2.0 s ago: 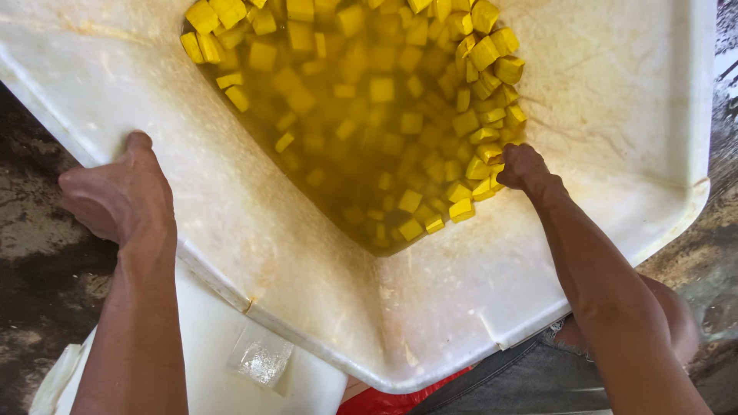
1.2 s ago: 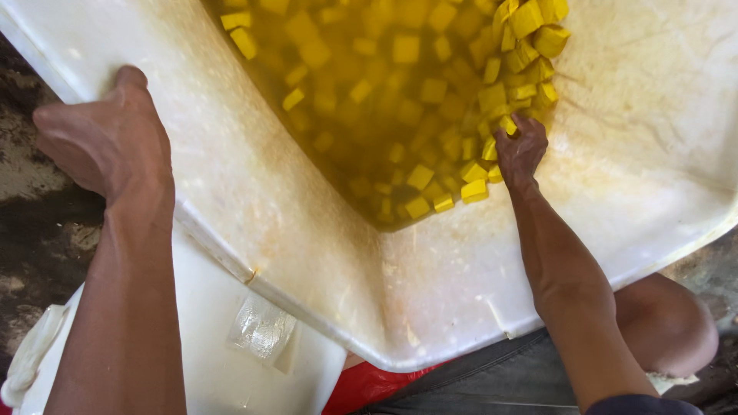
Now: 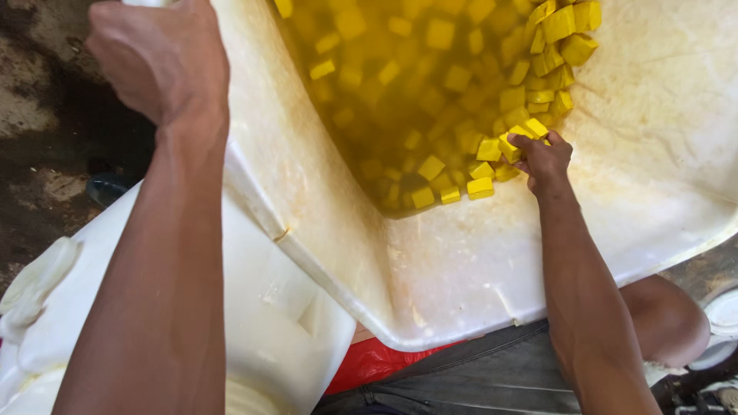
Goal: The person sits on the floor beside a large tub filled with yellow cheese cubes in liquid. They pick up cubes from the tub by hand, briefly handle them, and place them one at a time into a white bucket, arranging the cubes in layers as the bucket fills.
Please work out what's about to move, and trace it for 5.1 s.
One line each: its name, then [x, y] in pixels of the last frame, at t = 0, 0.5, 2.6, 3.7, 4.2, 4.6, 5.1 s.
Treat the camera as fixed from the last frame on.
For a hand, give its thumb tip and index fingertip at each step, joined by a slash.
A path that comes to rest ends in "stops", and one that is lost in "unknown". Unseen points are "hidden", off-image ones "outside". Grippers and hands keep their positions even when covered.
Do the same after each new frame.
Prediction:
handful of yellow cubes: [522, 137] [396, 371] hidden hidden hidden hidden hidden
right hand: [509, 135]/[520, 129] outside/[362, 286] [247, 187]/[242, 168] [200, 360]/[203, 352] [467, 284]/[463, 260] [422, 172]/[422, 162] [544, 101]/[544, 85]

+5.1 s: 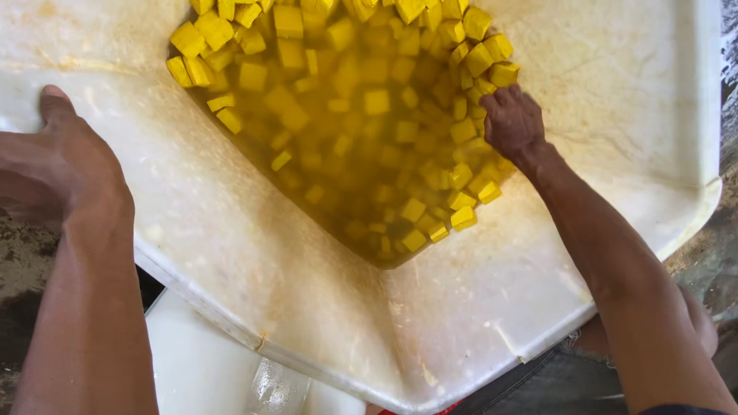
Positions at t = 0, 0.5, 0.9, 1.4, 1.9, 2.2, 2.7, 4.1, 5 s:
handful of yellow cubes: hidden hidden [459, 179] [459, 168] [441, 175] [412, 150] [396, 143] [351, 184] [425, 329]
left hand: [50, 93]/[41, 129] [44, 84]/[57, 118] [53, 87]/[67, 113] [50, 86]/[53, 109] [39, 90]/[37, 112] [39, 92]/[33, 114] [27, 92]/[18, 115] [322, 261]/[291, 173] outside
right hand: [491, 112]/[486, 98] [479, 194]/[483, 170] [449, 176]/[458, 155] [442, 165]/[467, 145] [425, 173]/[458, 154] [406, 164]/[409, 129] [391, 162]/[379, 127] [334, 204]/[357, 143] [391, 349]/[388, 268]

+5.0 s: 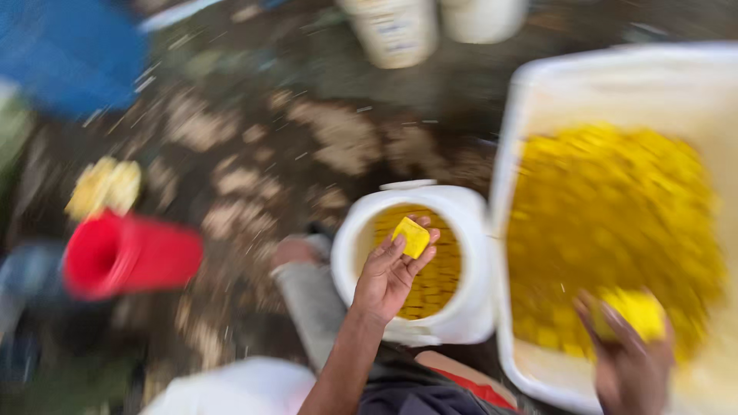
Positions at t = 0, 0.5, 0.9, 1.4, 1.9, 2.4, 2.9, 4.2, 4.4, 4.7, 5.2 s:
handful of yellow cubes: [628, 315] [643, 329] [653, 339] [665, 352] [630, 275] [611, 259] [581, 271] [601, 251] [612, 258] [558, 278] [497, 284]
single yellow cube: [411, 236] [115, 285] [78, 254] hidden hidden hidden hidden hidden hidden hidden hidden
left hand: [398, 241]/[412, 222] [101, 299]/[129, 288] [209, 244]/[210, 238] [441, 148]/[433, 136] [505, 172]/[485, 169] [507, 175]/[487, 174] [508, 175]/[487, 173] [536, 184]/[496, 158] [562, 229]/[563, 236] [512, 244]/[544, 250] [468, 254]/[508, 262]

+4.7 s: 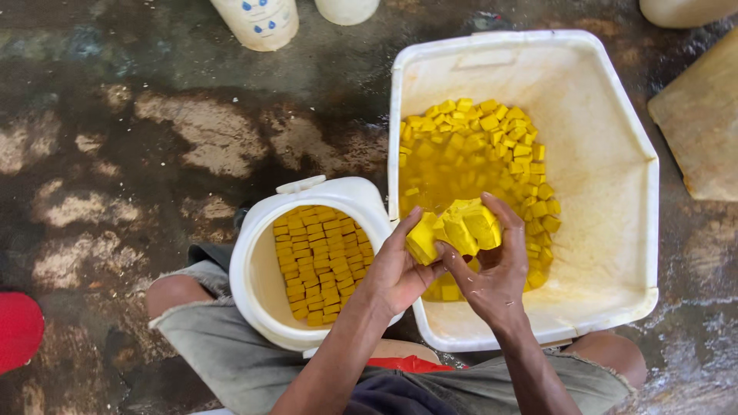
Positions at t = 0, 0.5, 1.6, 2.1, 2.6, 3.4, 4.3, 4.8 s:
handful of yellow cubes: [455, 231] [411, 248] [363, 287] hidden hidden hidden hidden hidden
left hand: [415, 210]/[440, 210] [380, 228]/[415, 227] [209, 172]/[218, 177] [196, 172]/[199, 190] [194, 171]/[203, 180] [206, 171]/[211, 169] [379, 144]/[363, 140] [386, 142]/[369, 135]
right hand: [438, 248]/[480, 198] [392, 276]/[417, 224] [348, 289]/[349, 260] [373, 314]/[372, 295] [361, 309]/[361, 296] [324, 281]/[324, 277] [489, 287]/[500, 279] [487, 235]/[516, 230]

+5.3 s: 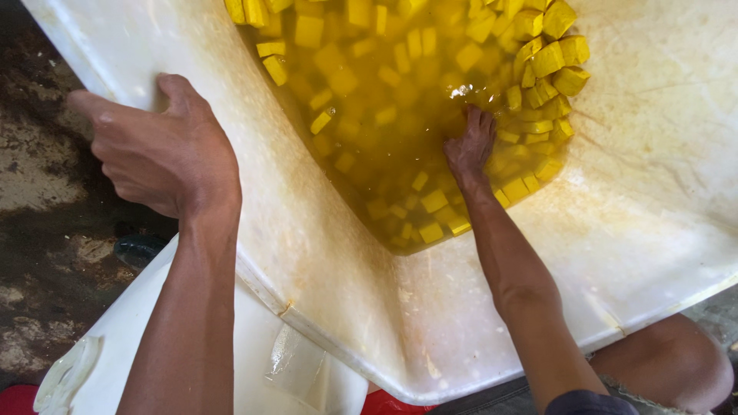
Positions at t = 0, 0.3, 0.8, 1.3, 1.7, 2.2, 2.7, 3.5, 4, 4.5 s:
handful of yellow cubes: hidden [458, 128] [466, 114] [461, 117] [456, 119] [451, 122] [448, 115] [465, 124] [463, 118] hidden
left hand: [161, 82]/[110, 96] [162, 84]/[112, 98] [160, 86]/[107, 97] [152, 91]/[101, 104] [146, 99]/[82, 105] [149, 97]/[87, 110] [145, 99]/[67, 106] [145, 101]/[72, 114] [149, 94]/[84, 105] [155, 91]/[88, 101]
right hand: [452, 134]/[464, 109] [451, 135]/[465, 120] [454, 111]/[468, 102] [437, 119]/[462, 107] [436, 123]/[456, 104] [436, 124]/[464, 108] [436, 109]/[465, 105] [463, 131]/[475, 116] [448, 123]/[476, 106] [448, 134]/[479, 90]

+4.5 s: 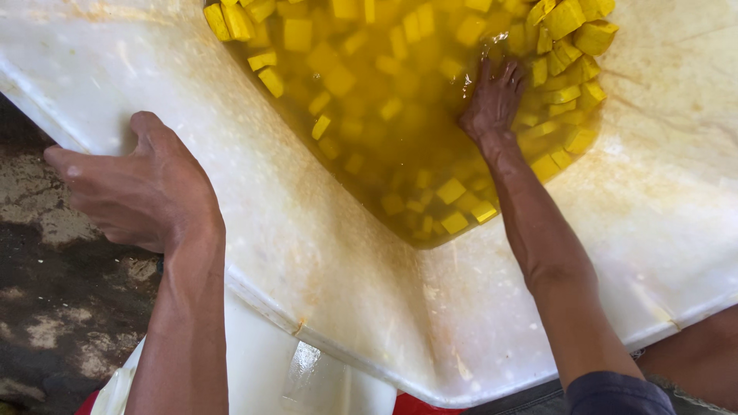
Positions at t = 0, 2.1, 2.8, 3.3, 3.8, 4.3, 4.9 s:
right hand: [462, 112]/[493, 57] [303, 258]/[295, 230] [335, 272]/[330, 252] [324, 270]/[322, 256] [303, 278]/[303, 268] outside [434, 201]/[436, 173]

